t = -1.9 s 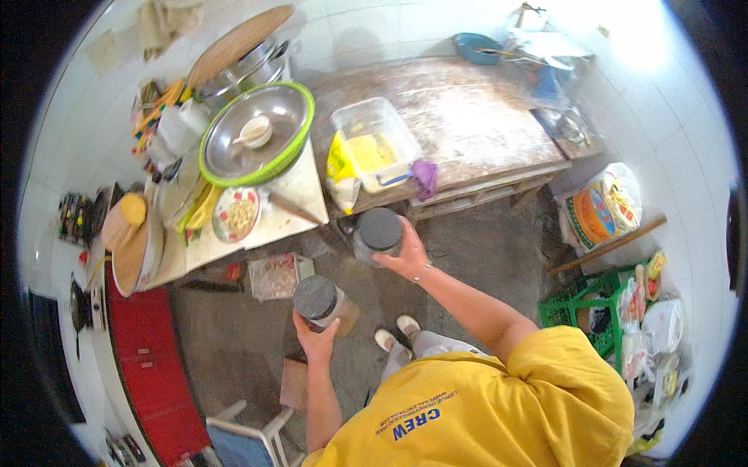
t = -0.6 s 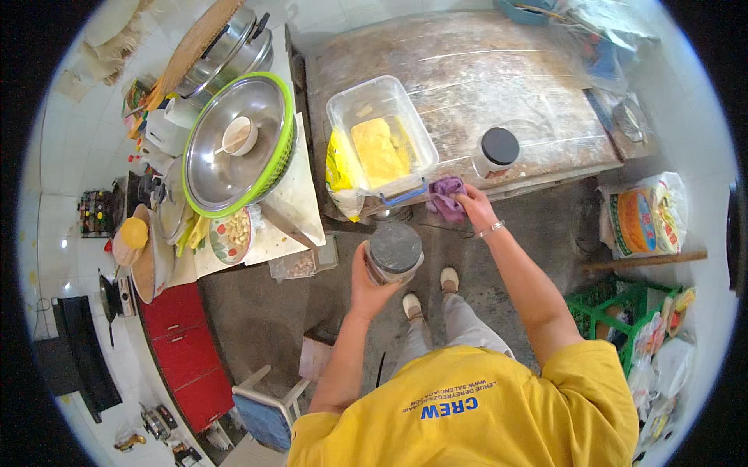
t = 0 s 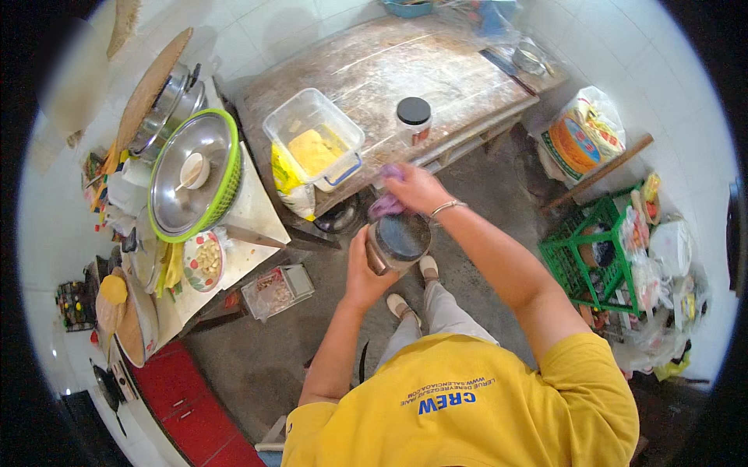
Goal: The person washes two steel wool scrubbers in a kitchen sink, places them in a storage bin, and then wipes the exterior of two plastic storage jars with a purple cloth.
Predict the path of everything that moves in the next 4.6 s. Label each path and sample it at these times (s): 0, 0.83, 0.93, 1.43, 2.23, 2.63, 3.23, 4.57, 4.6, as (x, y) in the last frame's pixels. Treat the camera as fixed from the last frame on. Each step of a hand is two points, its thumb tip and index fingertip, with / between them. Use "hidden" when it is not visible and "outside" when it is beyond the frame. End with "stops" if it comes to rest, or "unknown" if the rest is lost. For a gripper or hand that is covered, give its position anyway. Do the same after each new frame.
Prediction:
black-lidded plastic jar of tan granules: (397, 243) (445, 227) (444, 232) (455, 207) (492, 216) (474, 209) (479, 175) (517, 181) (517, 181)
purple cloth: (387, 194) (488, 196) (477, 193) (502, 176) (490, 163) (497, 164) (547, 149) (545, 172) (548, 173)
left hand: (396, 268)/(365, 226) (443, 248)/(419, 201) (448, 244)/(427, 198) (460, 223)/(431, 176) (487, 234)/(467, 186) (476, 226)/(446, 182) (484, 192)/(452, 146) (517, 176)/(497, 151) (518, 179)/(498, 153)
right hand: (388, 180)/(394, 178) (478, 200)/(471, 187) (469, 206)/(465, 190) (498, 184)/(485, 151) (482, 153)/(480, 161) (493, 169)/(483, 158) (556, 146)/(541, 146) (545, 178)/(550, 156) (545, 177)/(548, 157)

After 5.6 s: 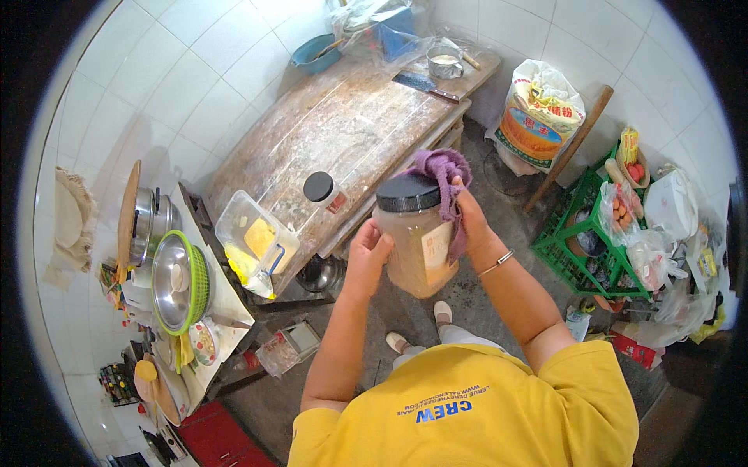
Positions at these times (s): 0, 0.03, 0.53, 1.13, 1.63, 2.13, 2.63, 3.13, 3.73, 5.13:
black-lidded plastic jar of tan granules: (417, 236) (417, 232) (388, 233) (401, 254) (409, 275) (381, 249) (356, 197) (373, 196) (374, 208) (387, 214)
purple cloth: (446, 183) (448, 179) (407, 200) (392, 224) (384, 239) (404, 229) (393, 223) (430, 195) (433, 192) (436, 211)
left hand: (392, 233)/(392, 218) (390, 231)/(391, 218) (406, 240)/(380, 219) (416, 279)/(384, 223) (411, 285)/(394, 246) (354, 260)/(363, 231) (351, 197)/(355, 183) (366, 205)/(360, 189) (375, 216)/(343, 198) (364, 233)/(355, 209)
right hand: (452, 175)/(425, 174) (448, 175)/(425, 172) (397, 217)/(405, 175) (406, 216)/(396, 195) (385, 232)/(371, 211) (416, 230)/(404, 206) (411, 239)/(403, 218) (425, 195)/(403, 184) (430, 199)/(423, 187) (429, 208)/(417, 190)

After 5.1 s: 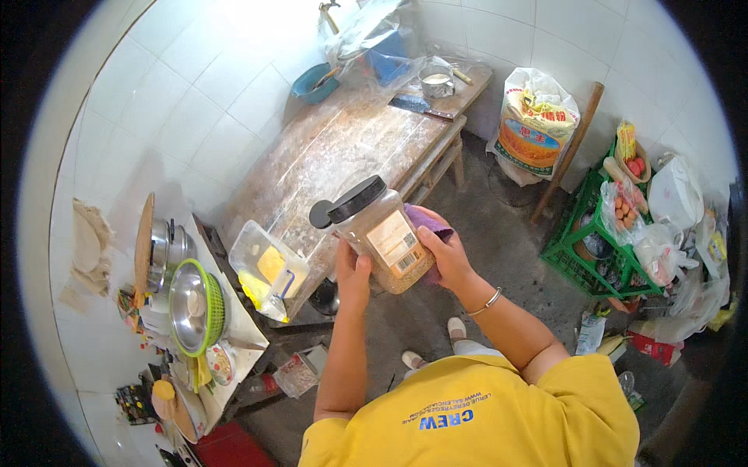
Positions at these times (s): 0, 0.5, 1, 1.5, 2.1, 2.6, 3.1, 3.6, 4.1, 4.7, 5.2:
black-lidded plastic jar of tan granules: (383, 236) (396, 249) (407, 262) (414, 284) (406, 276) (418, 280) (403, 276) (408, 305) (386, 267) (399, 280) (385, 278)
purple cloth: (429, 231) (378, 247) (464, 205) (394, 259) (469, 225) (415, 240) (390, 229) (390, 266) (402, 234) (411, 251) (388, 253)
left hand: (363, 255)/(357, 233) (404, 261)/(368, 236) (409, 276)/(386, 245) (429, 289)/(406, 255) (411, 297)/(377, 256) (423, 300)/(391, 249) (421, 290)/(384, 253) (408, 318)/(397, 270) (411, 286)/(356, 252) (420, 305)/(375, 262) (395, 299)/(358, 265)
right hand: (421, 229)/(411, 212) (386, 276)/(371, 261) (504, 184)/(465, 180) (409, 264)/(393, 229) (469, 209)/(463, 208) (418, 270)/(406, 227) (378, 257)/(389, 241) (410, 303)/(380, 261) (410, 236)/(400, 228) (419, 239)/(406, 235) (390, 289)/(378, 240)

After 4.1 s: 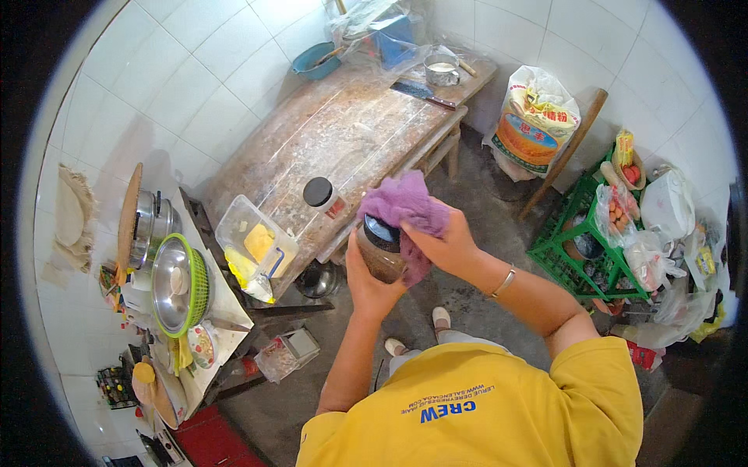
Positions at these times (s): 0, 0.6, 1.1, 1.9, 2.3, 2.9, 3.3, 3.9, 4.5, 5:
black-lidded plastic jar of tan granules: (383, 249) (397, 263) (378, 261) (361, 160) (367, 156) stops
black-lidded clear jar with red label: (324, 197) (324, 197) (324, 197) (318, 193) (319, 192) (356, 185) (449, 222) (492, 243) (492, 254) (461, 225)
purple cloth: (409, 212) (415, 232) (386, 235) (364, 144) (410, 140) (372, 166) (488, 207) (533, 218) (479, 207) (513, 234)
left hand: (410, 270)/(355, 231) (418, 289)/(374, 242) (389, 283)/(352, 246) (347, 213)/(311, 202) (339, 215)/(308, 194) (378, 223)/(363, 185) (451, 262)/(440, 210) (484, 261)/(477, 221) (493, 260)/(481, 220) (460, 230)/(447, 205)
right hand: (417, 215)/(407, 207) (424, 220)/(410, 216) (386, 272)/(375, 221) (357, 160)/(360, 140) (419, 117)/(410, 121) (377, 183)/(375, 162) (483, 187)/(481, 187) (530, 203)/(524, 204) (482, 210)/(480, 209) (531, 232)/(526, 225)

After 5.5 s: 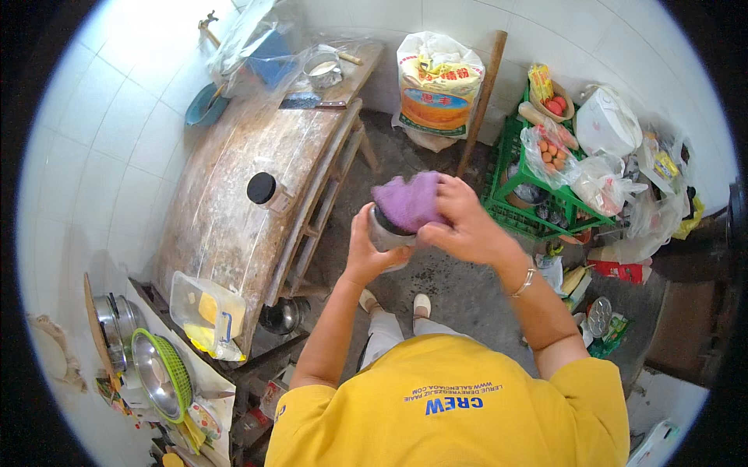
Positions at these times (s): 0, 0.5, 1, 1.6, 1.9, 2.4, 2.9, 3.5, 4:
black-lidded clear jar with red label: (393, 233) (401, 249) (367, 218) (396, 219) (397, 220) (395, 225) (372, 224) (384, 225) (366, 221)
purple cloth: (411, 201) (437, 209) (403, 232) (427, 211) (428, 212) (424, 215) (388, 233) (411, 211) (391, 206)
left hand: (409, 254)/(381, 206) (400, 246)/(385, 217) (357, 200)/(343, 201) (356, 202)/(380, 198) (361, 200)/(377, 199) (379, 201)/(361, 205) (351, 208)/(354, 205) (369, 208)/(385, 207) (352, 206)/(358, 189)
right hand: (423, 228)/(419, 200) (431, 191)/(418, 189) (411, 246)/(403, 227) (418, 218)/(417, 200) (419, 219)/(418, 200) (417, 223)/(421, 209) (393, 267)/(381, 248) (409, 198)/(408, 183) (391, 212)/(391, 198)

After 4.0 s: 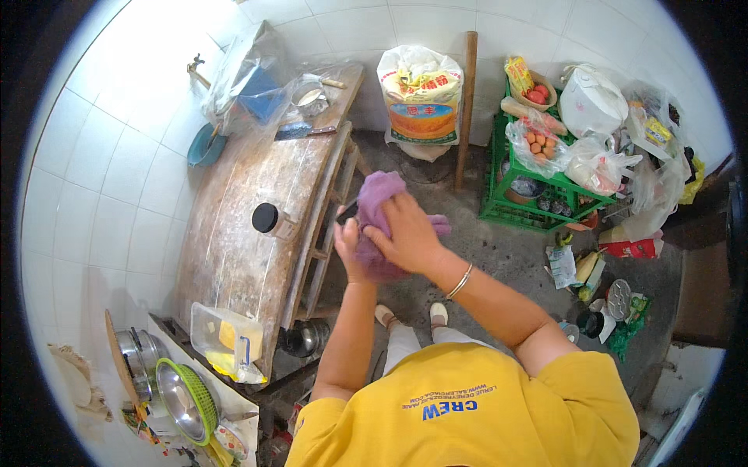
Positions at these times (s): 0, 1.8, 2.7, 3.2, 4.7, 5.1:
black-lidded clear jar with red label: (365, 233) (387, 242) (365, 227) (385, 229) (397, 257) (392, 275)
purple cloth: (383, 216) (413, 233) (397, 224) (421, 225) (407, 215) (421, 220)
left hand: (350, 221)/(355, 205) (382, 244)/(373, 217) (377, 234)/(330, 212) (367, 231)/(374, 204) (359, 248)/(391, 231) (359, 273)/(384, 248)
right hand: (384, 222)/(383, 209) (422, 265)/(426, 254) (398, 231)/(405, 229) (411, 214)/(411, 184) (412, 250)/(399, 241) (419, 191)/(408, 199)

